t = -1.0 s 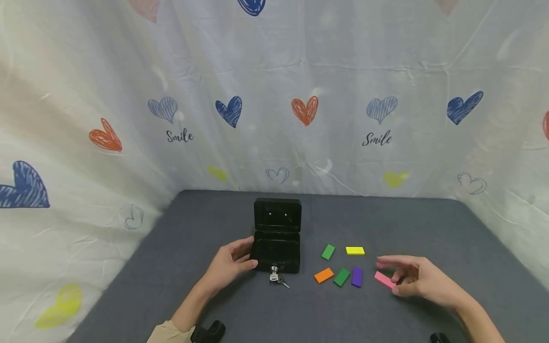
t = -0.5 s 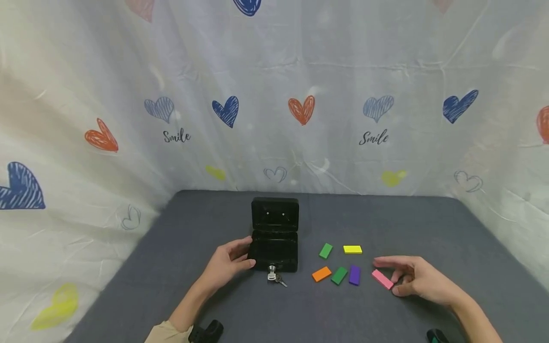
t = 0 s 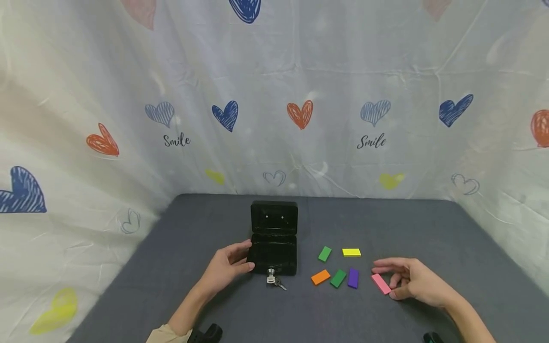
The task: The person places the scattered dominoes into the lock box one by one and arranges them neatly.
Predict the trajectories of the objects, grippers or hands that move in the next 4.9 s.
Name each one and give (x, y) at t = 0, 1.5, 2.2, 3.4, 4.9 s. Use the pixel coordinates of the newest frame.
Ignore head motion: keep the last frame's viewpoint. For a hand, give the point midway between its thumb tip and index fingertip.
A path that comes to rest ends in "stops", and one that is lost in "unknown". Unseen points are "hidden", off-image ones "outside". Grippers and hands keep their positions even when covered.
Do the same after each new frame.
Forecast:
pink domino: (381, 284) (379, 270) (374, 259) (325, 256) (287, 256)
right hand: (380, 279) (379, 266) (375, 257) (326, 255) (287, 252)

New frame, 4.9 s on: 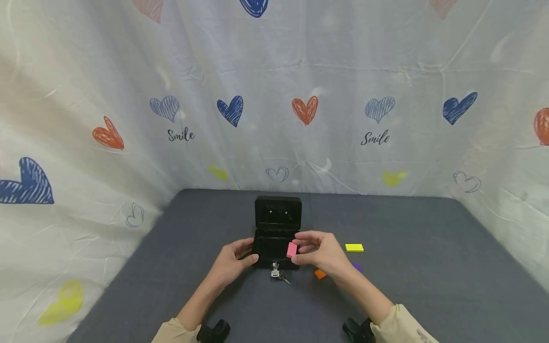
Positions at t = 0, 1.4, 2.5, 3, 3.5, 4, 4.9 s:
pink domino: (292, 251) (275, 247) (261, 243) (258, 246) stops
right hand: (291, 247) (274, 245) (260, 241) (258, 244) (259, 246) (258, 246) (263, 233)

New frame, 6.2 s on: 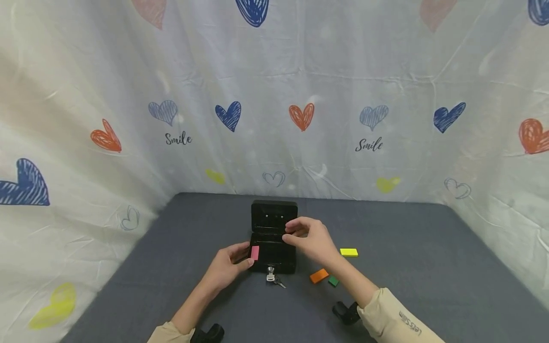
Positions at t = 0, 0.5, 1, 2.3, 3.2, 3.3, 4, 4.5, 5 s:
right hand: (283, 234) (317, 242) (340, 245) (352, 271) (349, 279) (349, 279) (351, 272) (352, 267) (353, 267)

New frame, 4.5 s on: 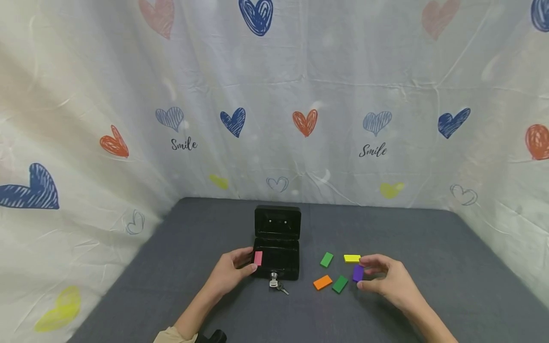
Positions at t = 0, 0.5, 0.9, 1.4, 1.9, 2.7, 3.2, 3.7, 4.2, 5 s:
purple domino: (358, 274) (358, 274) (359, 273) (357, 273) (352, 269) (343, 265) (328, 259) (314, 254) (290, 252) (276, 255)
right hand: (356, 274) (357, 273) (358, 272) (356, 273) (352, 269) (342, 264) (327, 258) (311, 255) (289, 253) (274, 255)

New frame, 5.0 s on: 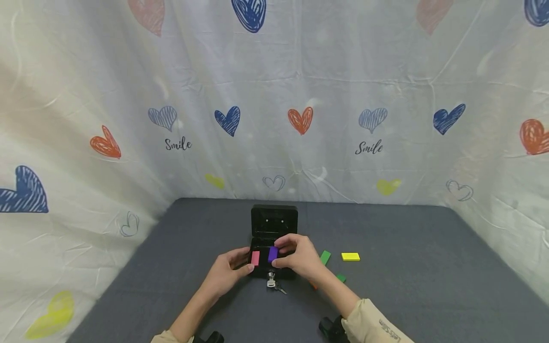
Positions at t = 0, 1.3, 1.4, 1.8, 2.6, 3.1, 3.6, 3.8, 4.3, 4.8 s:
purple domino: (273, 254) (264, 257) stops
right hand: (271, 255) (263, 257) (262, 257) (261, 258) (262, 260) (262, 260) (262, 259) (262, 259) (264, 255) (280, 249)

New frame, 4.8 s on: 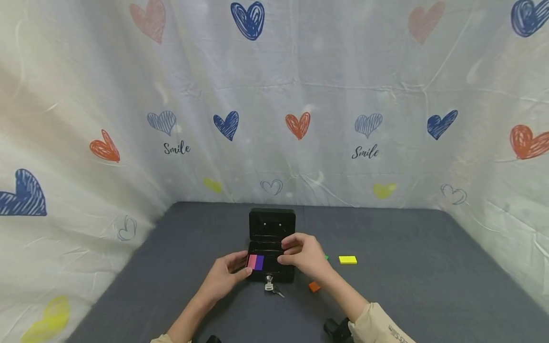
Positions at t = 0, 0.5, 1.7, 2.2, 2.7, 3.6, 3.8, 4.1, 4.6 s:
dark green domino: (335, 284) (335, 284) (335, 284) (335, 284) (334, 285) (334, 282) (333, 282) (333, 282) (325, 273)
right hand: (278, 252) (290, 250) (314, 267) (330, 277) (332, 285) (331, 282) (330, 281) (329, 280) (322, 271)

